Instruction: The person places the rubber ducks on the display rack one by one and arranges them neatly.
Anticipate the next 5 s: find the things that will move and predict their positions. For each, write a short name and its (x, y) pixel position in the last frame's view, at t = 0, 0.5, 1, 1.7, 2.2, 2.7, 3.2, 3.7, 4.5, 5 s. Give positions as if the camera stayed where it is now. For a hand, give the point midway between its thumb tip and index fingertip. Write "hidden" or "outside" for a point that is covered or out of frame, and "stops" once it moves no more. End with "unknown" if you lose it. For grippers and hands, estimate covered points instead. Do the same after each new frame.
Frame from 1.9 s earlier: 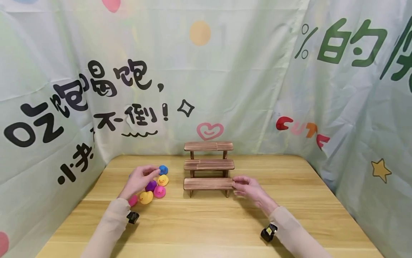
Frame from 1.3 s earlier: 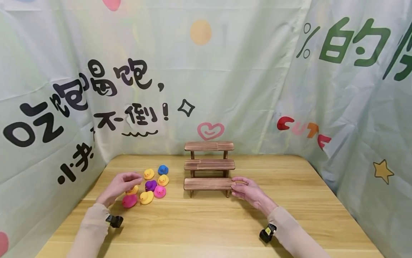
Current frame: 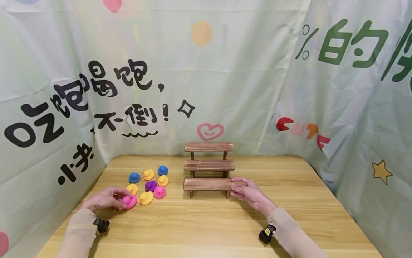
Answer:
pink rubber duck: (129, 201) (127, 199) (133, 188) (147, 177) (155, 173) (164, 165) (171, 157) (184, 149) (196, 145) (208, 144)
left hand: (132, 204) (131, 200) (137, 189) (152, 176) (159, 171) (168, 162) (175, 155) (187, 147) (202, 143) (212, 141)

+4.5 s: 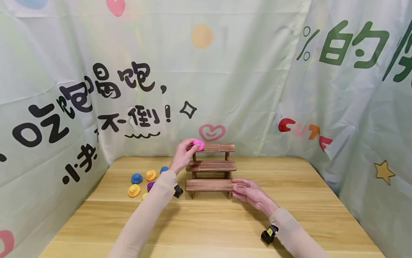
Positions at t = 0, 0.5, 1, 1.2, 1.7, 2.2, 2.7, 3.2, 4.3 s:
pink rubber duck: (198, 145) (209, 144) (218, 144) (221, 144) stops
left hand: (204, 144) (214, 141) (222, 141) (227, 142) (230, 141) (230, 143) (229, 144) (228, 141) (206, 144)

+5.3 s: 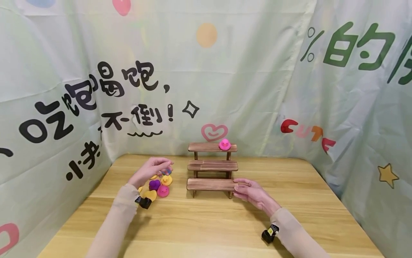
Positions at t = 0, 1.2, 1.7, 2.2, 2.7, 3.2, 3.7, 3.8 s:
yellow rubber duck: (151, 196) (151, 196) (150, 197) (149, 194) (153, 186) (156, 177) (160, 168) (162, 168)
left hand: (175, 164) (152, 195) (151, 200) (152, 196) (156, 186) (159, 178) (164, 167) (166, 166)

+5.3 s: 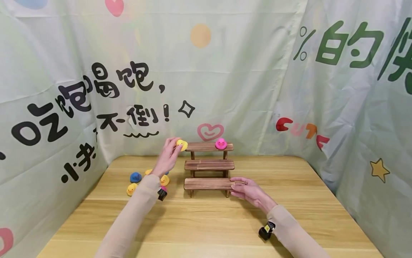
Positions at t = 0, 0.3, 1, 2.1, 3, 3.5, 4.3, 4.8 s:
yellow rubber duck: (182, 145) (188, 145) (201, 144) (208, 144) stops
left hand: (185, 143) (192, 142) (206, 142) (213, 140) (213, 140) (213, 139) (204, 144) (195, 155)

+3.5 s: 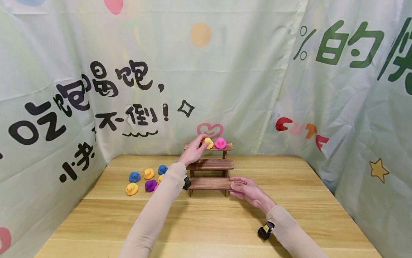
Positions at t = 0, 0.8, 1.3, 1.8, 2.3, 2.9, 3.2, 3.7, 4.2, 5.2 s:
left hand: (212, 139) (204, 144) (195, 155) (181, 162) (171, 170) (164, 181) (164, 188) (164, 191) (167, 195) (167, 190)

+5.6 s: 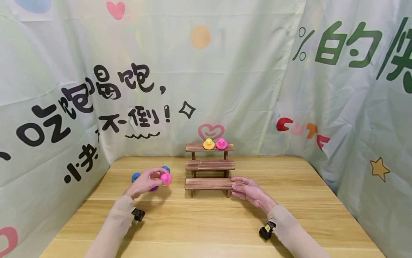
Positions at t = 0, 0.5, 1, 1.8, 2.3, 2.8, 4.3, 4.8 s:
pink rubber duck: (165, 178) (170, 169) (172, 163) (179, 156) (183, 149) (186, 147) (197, 144) (196, 144)
left hand: (170, 180) (174, 168) (177, 162) (183, 153) (188, 147) (190, 145) (202, 142) (202, 142)

